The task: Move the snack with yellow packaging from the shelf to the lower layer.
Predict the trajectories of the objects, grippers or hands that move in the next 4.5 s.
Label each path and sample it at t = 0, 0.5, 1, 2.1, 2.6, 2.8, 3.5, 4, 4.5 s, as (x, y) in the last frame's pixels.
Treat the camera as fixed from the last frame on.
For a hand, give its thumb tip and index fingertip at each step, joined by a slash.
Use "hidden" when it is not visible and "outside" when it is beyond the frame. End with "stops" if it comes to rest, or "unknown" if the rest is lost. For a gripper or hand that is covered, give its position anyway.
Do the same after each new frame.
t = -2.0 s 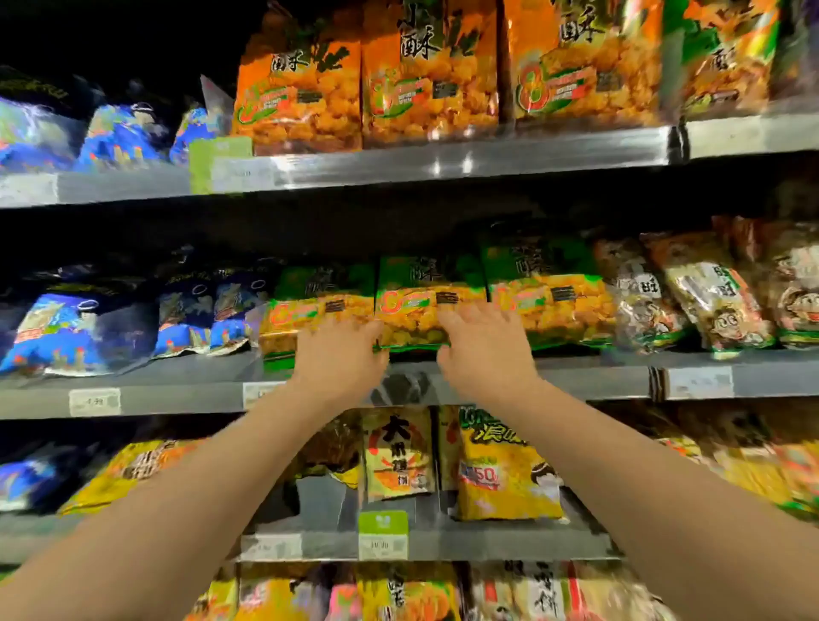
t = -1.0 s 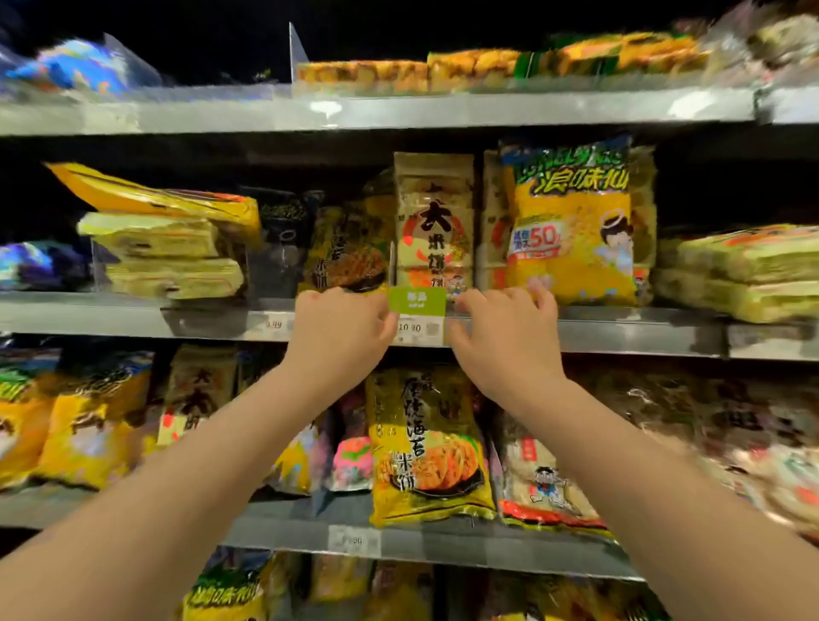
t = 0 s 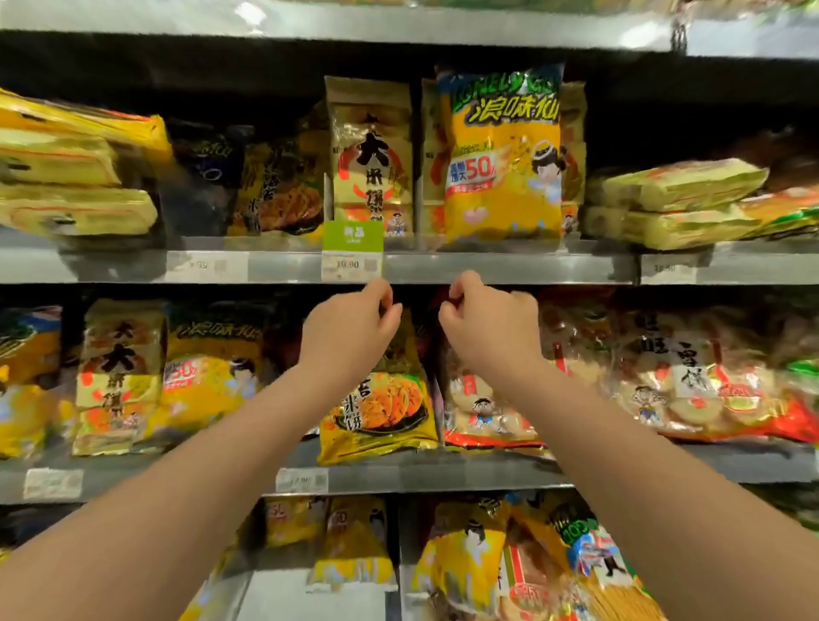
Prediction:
yellow Lonely God snack bag: (503, 156) (502, 152) (521, 135) (327, 529) (314, 575) (303, 563) (280, 547) (285, 544) (289, 544)
yellow Lonely God snack bag: (463, 551) (463, 551) (463, 551) (463, 551) (463, 551) (463, 551) (463, 551) (463, 551) (461, 533)
left hand: (397, 295)/(386, 298) (480, 220)/(448, 192) (495, 184)/(456, 152) (293, 594)/(283, 552) outside/(289, 601) (294, 596)/(288, 580) (305, 589)/(298, 590) (325, 579)/(321, 580) (436, 582)/(421, 550)
right hand: (452, 292)/(454, 290) (539, 222)/(564, 214) (586, 163)/(578, 184) (391, 595)/(397, 588) (352, 616)/(351, 603) (326, 598)/(334, 576) (311, 610)/(319, 569) (350, 597)/(347, 570) (455, 565)/(462, 557)

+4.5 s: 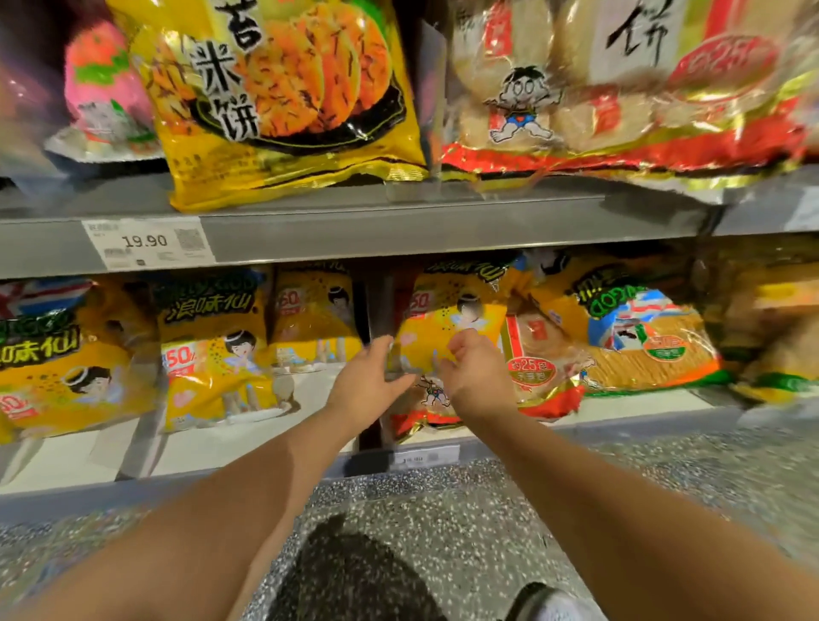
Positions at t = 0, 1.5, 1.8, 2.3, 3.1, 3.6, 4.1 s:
yellow Lonely God snack bag: (450, 318) (298, 326) (317, 329) (327, 328) (327, 321) (310, 327) (300, 319)
yellow Lonely God snack bag: (607, 297) (607, 297) (607, 297) (607, 297) (607, 297) (607, 297) (568, 293)
left hand: (416, 374)/(396, 339) (275, 383)/(228, 357) (287, 392)/(254, 365) (301, 398)/(267, 368) (302, 391)/(267, 356) (361, 382)/(350, 346) (563, 362)/(537, 329)
right hand: (442, 355)/(451, 345) (350, 373)/(345, 390) (365, 390)/(364, 391) (339, 413)/(365, 373) (320, 414)/(348, 368) (368, 392)/(369, 378) (597, 344)/(600, 359)

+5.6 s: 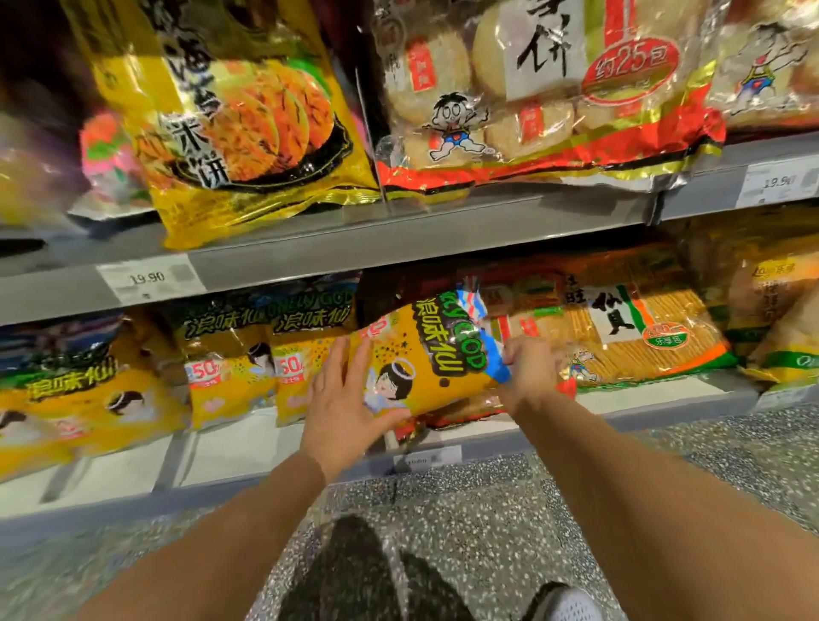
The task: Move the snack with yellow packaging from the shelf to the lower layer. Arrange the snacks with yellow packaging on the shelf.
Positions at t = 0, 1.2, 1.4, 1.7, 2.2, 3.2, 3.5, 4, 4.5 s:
yellow Lonely God snack bag: (429, 352) (343, 369) (283, 367) (237, 380) (234, 389) (232, 380) (234, 380) (221, 393) (216, 398)
left hand: (412, 408)/(365, 333) (321, 399)/(271, 362) (280, 405)/(226, 391) (241, 421)/(189, 422) (217, 414)/(170, 412) (211, 444)/(189, 390) (214, 437)/(192, 385) (157, 376)/(140, 351) outside
right hand: (494, 359)/(508, 352) (316, 408)/(351, 378) (273, 417)/(295, 375) (260, 424)/(263, 402) (236, 419)/(253, 409) (237, 444)/(229, 394) (237, 438)/(237, 387) (219, 419)/(232, 360) (49, 304)/(103, 203)

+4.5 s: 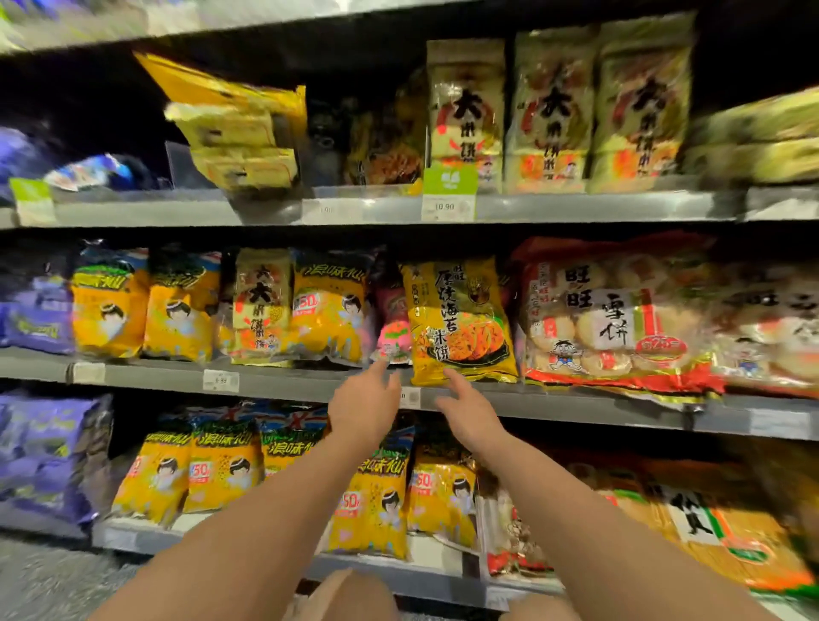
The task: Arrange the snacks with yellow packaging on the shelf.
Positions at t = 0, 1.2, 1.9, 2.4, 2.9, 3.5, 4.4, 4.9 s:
yellow seaweed rice cracker bag: (458, 320) (456, 312) (397, 292) (337, 224) (342, 98) (367, 103) (373, 125) (378, 132)
left hand: (395, 366)/(387, 358) (446, 331)/(406, 323) (366, 311)/(336, 295) (286, 240)/(270, 221) (310, 119)/(285, 106) (334, 134)/(305, 103) (328, 136)/(310, 118) (349, 176)/(345, 136)
right hand: (437, 393)/(445, 365) (463, 354)/(493, 324) (406, 364)/(452, 309) (357, 320)/(389, 250) (360, 220)/(358, 180) (366, 199)/(379, 154) (362, 198)/(361, 160) (353, 191)/(379, 193)

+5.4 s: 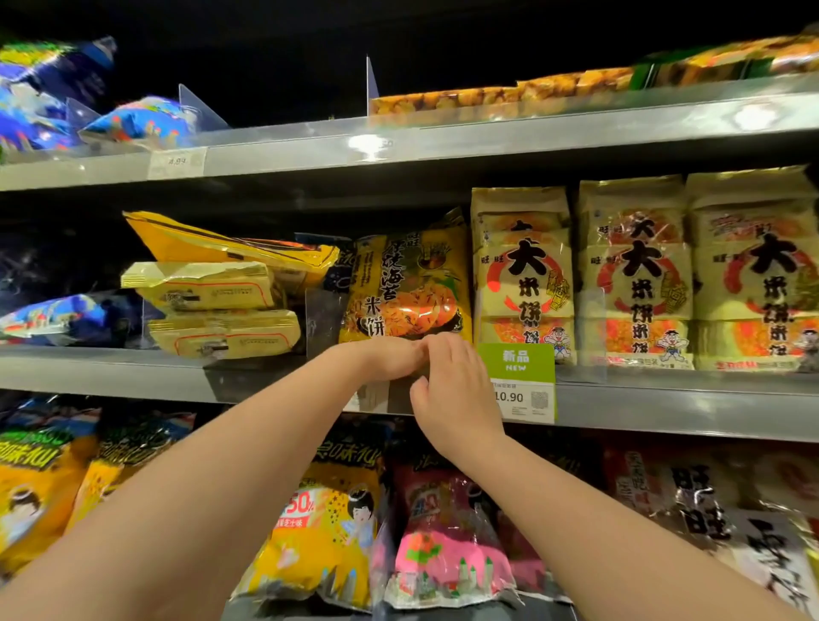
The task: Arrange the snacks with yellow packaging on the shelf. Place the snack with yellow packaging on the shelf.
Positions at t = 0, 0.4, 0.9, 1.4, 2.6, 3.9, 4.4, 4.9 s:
yellow seaweed rice cracker bag: (407, 294) (394, 297) (389, 288) (389, 288) hidden hidden hidden hidden
yellow seaweed rice cracker bag: (233, 248) (217, 244) (240, 254) (275, 256) (394, 291) (407, 271) (403, 287) (403, 287)
pale gold rice cracker pack: (201, 286) (201, 286) (201, 286) (201, 286) (201, 286) (201, 286) (236, 289) (180, 295)
pale gold rice cracker pack: (225, 333) (225, 333) (225, 333) (225, 333) (225, 333) (225, 333) (225, 333) (225, 359)
left hand: (429, 348)/(426, 356) (334, 276)/(321, 226) (278, 294)/(289, 275) (315, 281)/(323, 296) (398, 346)/(408, 321) (376, 315)/(376, 266) (265, 306)/(225, 278) (189, 330)/(176, 315)
right hand: (423, 373)/(419, 345) (365, 342)/(374, 321) (332, 321)/(353, 301) (342, 276)/(356, 251) (416, 358)/(419, 351) (395, 353)/(394, 320) (288, 342)/(307, 334) (244, 348)/(257, 358)

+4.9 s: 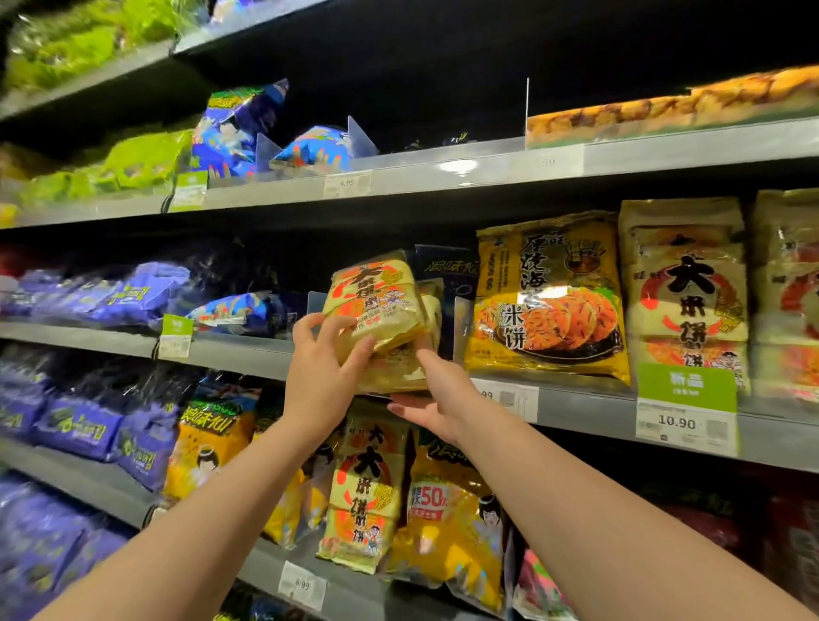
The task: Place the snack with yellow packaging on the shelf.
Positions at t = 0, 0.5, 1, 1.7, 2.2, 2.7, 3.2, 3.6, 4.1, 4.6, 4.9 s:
pale gold rice cracker pack: (375, 301) (349, 313) (385, 256) outside outside outside (807, 275) outside outside outside outside
pale gold rice cracker pack: (403, 359) (415, 333) (506, 292) outside outside outside outside outside outside outside outside
left hand: (371, 331)/(354, 317) (341, 341)/(294, 321) (366, 312)/(305, 247) (735, 382)/(643, 283) (776, 351)/(674, 286) (739, 301)/(658, 253) (731, 334)/(673, 282) (741, 340)/(702, 301) (758, 357)/(712, 306) (753, 367)/(715, 316) (749, 378)/(714, 330)
right hand: (407, 349)/(410, 359) (405, 380)/(406, 359) (495, 359)/(506, 335) outside outside outside outside outside outside outside outside

